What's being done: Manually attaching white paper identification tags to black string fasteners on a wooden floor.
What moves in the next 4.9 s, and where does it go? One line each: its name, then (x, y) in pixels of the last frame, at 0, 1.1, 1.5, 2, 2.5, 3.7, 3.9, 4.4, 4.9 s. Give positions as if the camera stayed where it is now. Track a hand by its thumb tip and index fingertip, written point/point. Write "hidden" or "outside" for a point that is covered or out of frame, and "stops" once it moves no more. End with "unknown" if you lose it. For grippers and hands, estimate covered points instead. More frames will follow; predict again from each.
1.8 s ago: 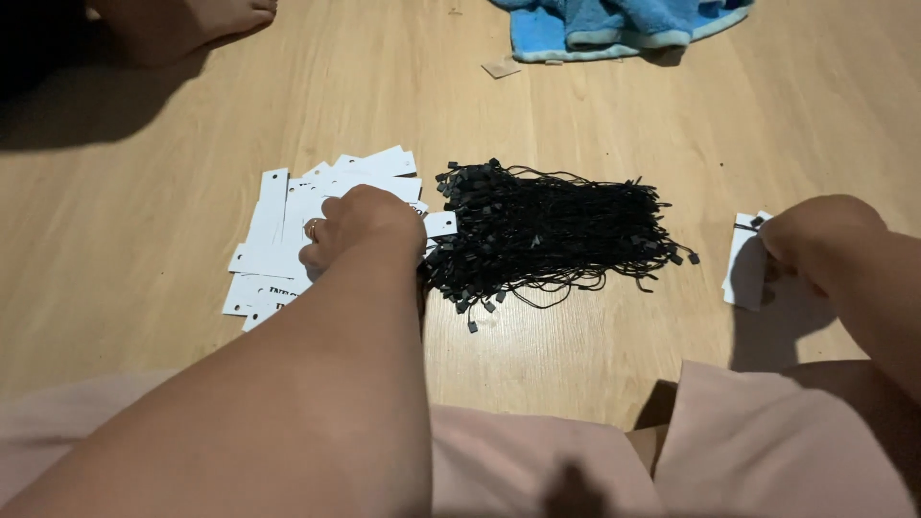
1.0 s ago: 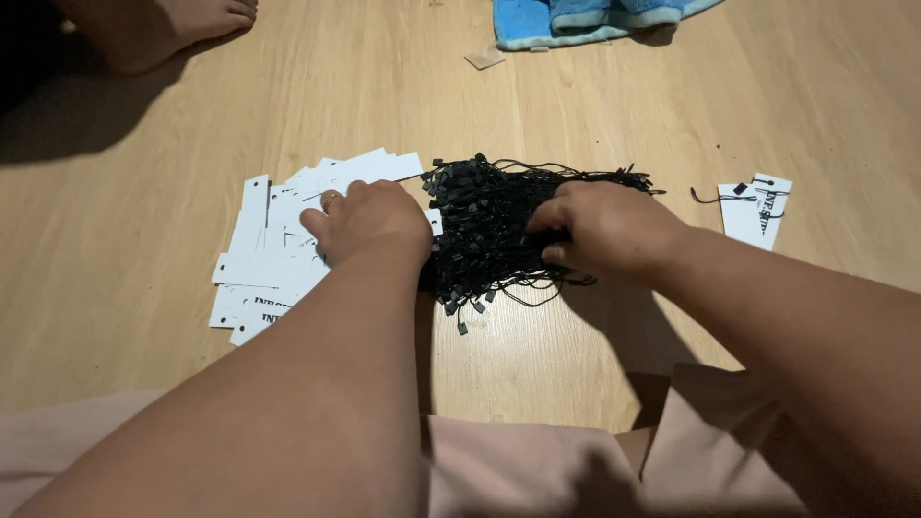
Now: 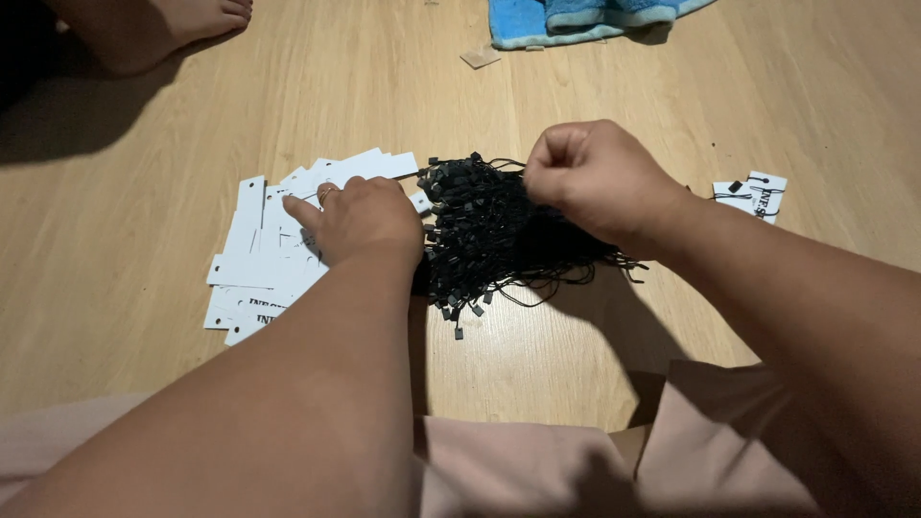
white paper tag: (419, 203) (502, 186) (520, 198) (553, 213) (539, 201) (534, 208) (531, 213) (533, 222) (549, 206)
black string fastener: (524, 176) (545, 126) (539, 147) (533, 150) (520, 162) (531, 144) (530, 153) (527, 166) (522, 147)
left hand: (375, 221)/(384, 222) (487, 154)/(506, 148) (522, 161)/(527, 148) (526, 154)/(528, 150) (515, 151)/(519, 124) (515, 157)/(505, 114) (515, 164)/(486, 120) (481, 181)/(482, 120) (511, 154)/(492, 97)
right hand: (527, 179)/(534, 191) (561, 133)/(557, 142) (557, 153)/(557, 160) (546, 162)/(544, 167) (559, 165)/(552, 174) (550, 153)/(546, 162) (547, 160)/(543, 165) (534, 148)/(530, 149) (531, 162)/(527, 154)

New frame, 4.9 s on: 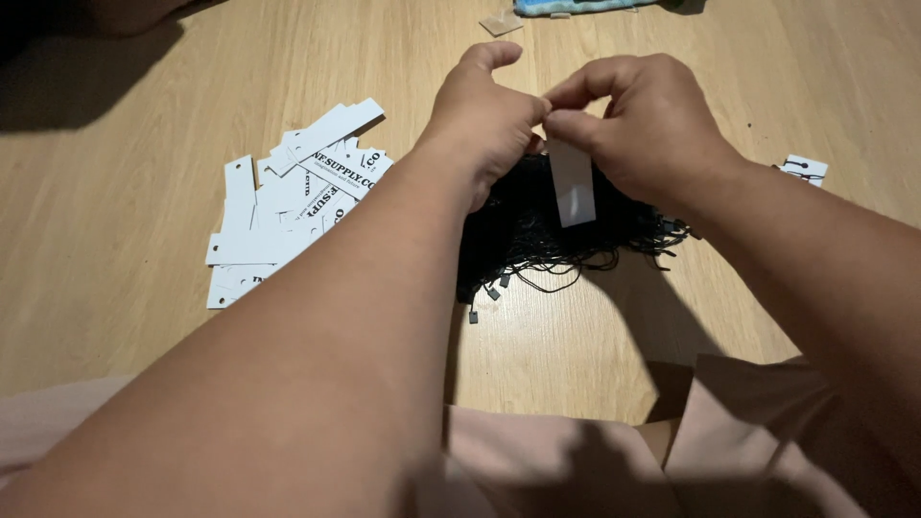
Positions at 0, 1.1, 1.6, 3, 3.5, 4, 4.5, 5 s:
white paper tag: (571, 176) (524, 187) (497, 175) (513, 153) (520, 171) (528, 150) (518, 171) (531, 140)
black string fastener: (545, 109) (563, 128) (527, 141) (550, 107) (548, 115) (554, 91) (554, 110) (551, 99)
left hand: (534, 117)/(515, 53) (542, 146)/(546, 152) (481, 131)/(503, 139) (537, 99)/(540, 98) (551, 84)/(568, 119) (551, 62)/(547, 90) (551, 90)/(564, 131) (542, 82)/(548, 135)
right hand: (555, 126)/(551, 117) (602, 67)/(595, 76) (552, 170)/(544, 186) (560, 110)/(569, 123) (556, 113)/(557, 126) (565, 94)/(573, 107) (560, 115)/(565, 131) (555, 109)/(557, 119)

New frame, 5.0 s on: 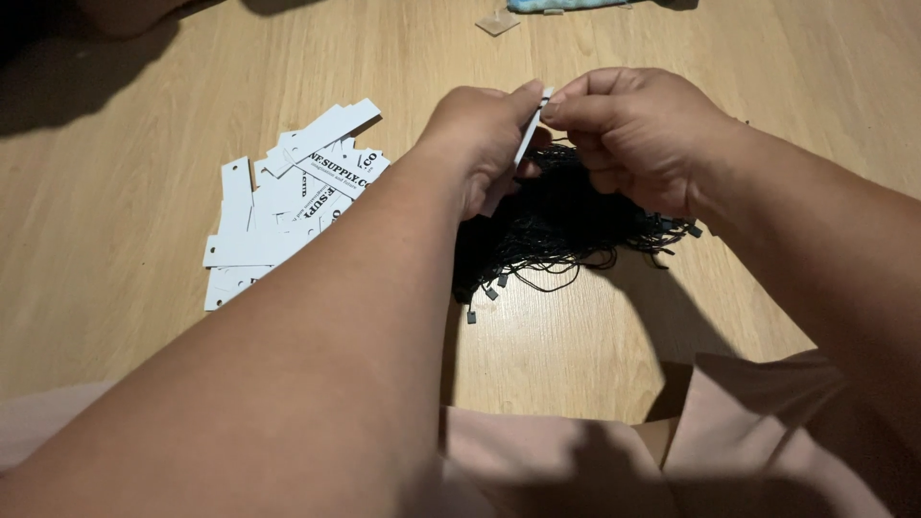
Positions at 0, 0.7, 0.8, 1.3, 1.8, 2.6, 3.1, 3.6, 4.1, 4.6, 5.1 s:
white paper tag: (527, 141) (526, 163) (523, 163) (512, 175) (518, 153) (523, 158) (598, 159) (779, 210) stops
black string fastener: (545, 101) (541, 111) (544, 111) (549, 120) (537, 107) (547, 105) (601, 111) (676, 143) (746, 172) stops
black string fastener: hidden hidden hidden hidden hidden hidden hidden hidden hidden (549, 172) (547, 152)
left hand: (536, 84)/(543, 136) (520, 89)/(546, 119) (524, 86)/(536, 106) (548, 92)/(572, 143) (518, 90)/(538, 95) (534, 93)/(541, 108) (513, 125)/(510, 149) (455, 166)/(458, 175) (478, 202)/(489, 211) (533, 180)/(536, 191) (539, 162)/(543, 179)
right hand: (549, 110)/(552, 120) (552, 124)/(555, 135) (552, 124)/(554, 136) (546, 124)/(551, 135) (553, 121)/(555, 126) (561, 118)/(560, 128) (627, 117)/(617, 124) (725, 165)/(726, 138) (547, 222)/(533, 213) (559, 178)/(553, 185) (551, 170)/(547, 169)

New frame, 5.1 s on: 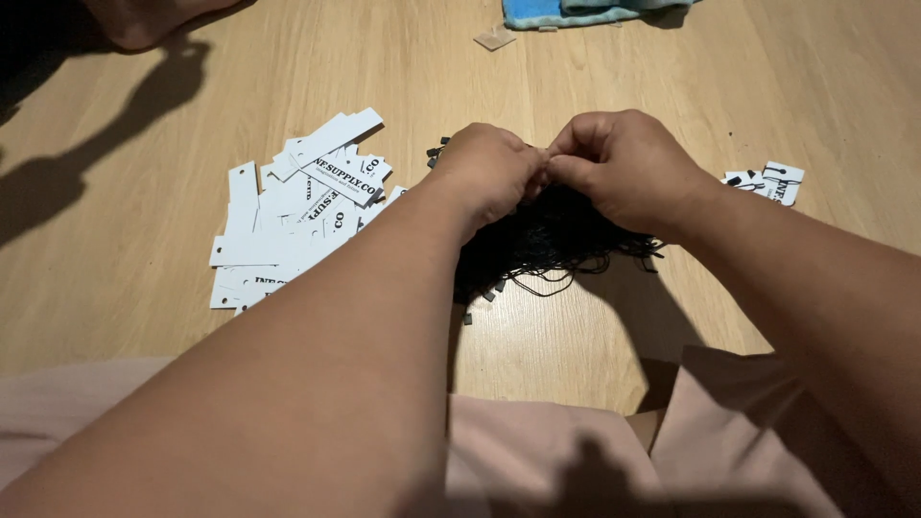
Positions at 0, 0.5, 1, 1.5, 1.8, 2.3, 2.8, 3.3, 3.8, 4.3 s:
black string fastener: (545, 158) (530, 145) (496, 139) (604, 106) (571, 130) (572, 138) (566, 139) (566, 139) (562, 144) (559, 143)
left hand: (538, 168)/(542, 185) (518, 125)/(517, 134) (413, 122)/(431, 128) (400, 177)/(410, 184) (393, 191)/(399, 198) (379, 191)/(379, 204) (380, 199)/(383, 207) (411, 212)/(387, 211) (392, 190)/(381, 192) (554, 138)/(558, 162)
right hand: (549, 176)/(545, 175) (577, 175)/(567, 148) (572, 172)/(567, 193) (636, 92)/(648, 104) (592, 117)/(582, 132) (586, 131)/(574, 142) (581, 133)/(569, 145) (580, 133)/(568, 146) (577, 138)/(565, 150) (563, 144)/(566, 164)

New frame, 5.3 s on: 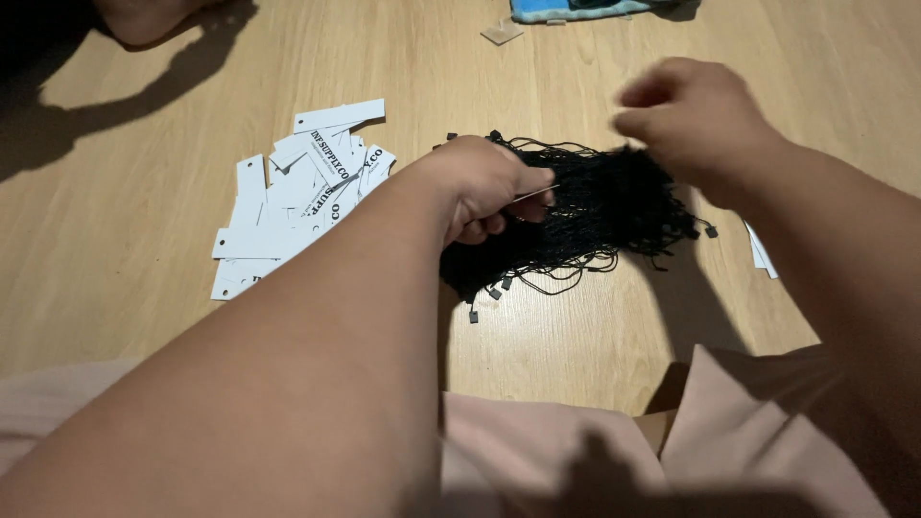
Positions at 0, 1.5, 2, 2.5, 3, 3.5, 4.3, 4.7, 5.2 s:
white paper tag: (530, 194) (509, 125) (539, 111) (532, 171) (553, 182) (549, 210) (618, 212) (632, 195) (741, 38)
black string fastener: hidden (543, 150) (574, 98) (561, 118) (557, 128) (537, 148) (490, 136) (506, 133) (565, 107)
left hand: (549, 178)/(547, 206) (468, 126)/(473, 100) (528, 134)/(534, 150) (541, 153)/(556, 168) (541, 158)/(542, 180) (521, 125)/(545, 170) (381, 125)/(402, 133) (374, 136)/(391, 133) (496, 164)/(490, 179)
right hand: (622, 127)/(625, 111) (556, 152)/(556, 158) (585, 103)/(583, 108) (576, 120)/(570, 136) (566, 134)/(566, 141) (555, 162)/(559, 160) (585, 154)/(584, 154) (620, 140)/(601, 145) outside

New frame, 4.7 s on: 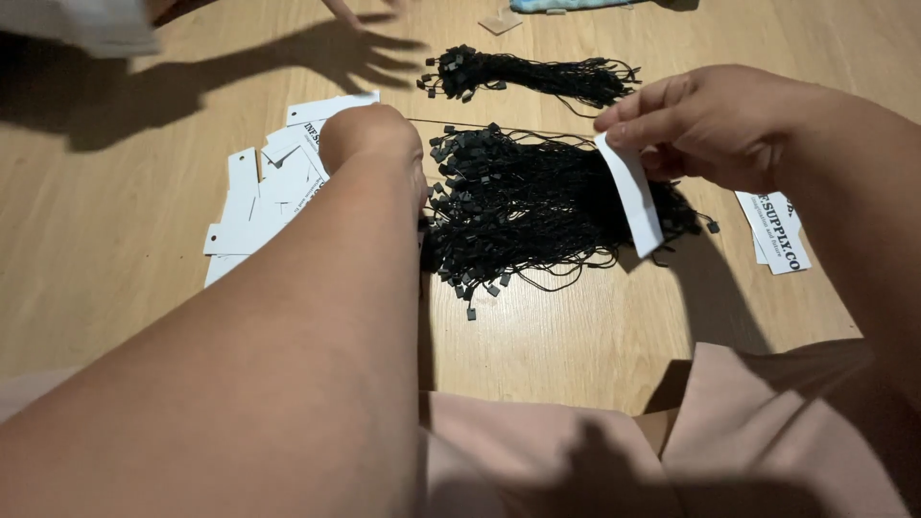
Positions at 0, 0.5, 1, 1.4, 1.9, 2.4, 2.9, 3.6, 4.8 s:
white paper tag: (630, 194) (747, 36) (773, 157) (785, 216) (769, 175) stops
black string fastener: (504, 128) (565, 103) (749, 115) (769, 171) (775, 169) hidden hidden hidden hidden
left hand: (369, 128)/(387, 126) (493, 159)/(487, 175) (457, 149)/(440, 162) (427, 149)/(423, 148) (405, 177)/(380, 150) (384, 181)/(381, 177) (388, 165)/(400, 173) (383, 175)/(378, 163) (565, 208)/(544, 164)
right hand: (619, 138)/(599, 143) outside (798, 108)/(766, 134) (791, 175)/(797, 196) (796, 165)/(794, 181) (581, 195)/(571, 177) (564, 206)/(560, 207) (595, 190)/(590, 196) (575, 177)/(582, 177)

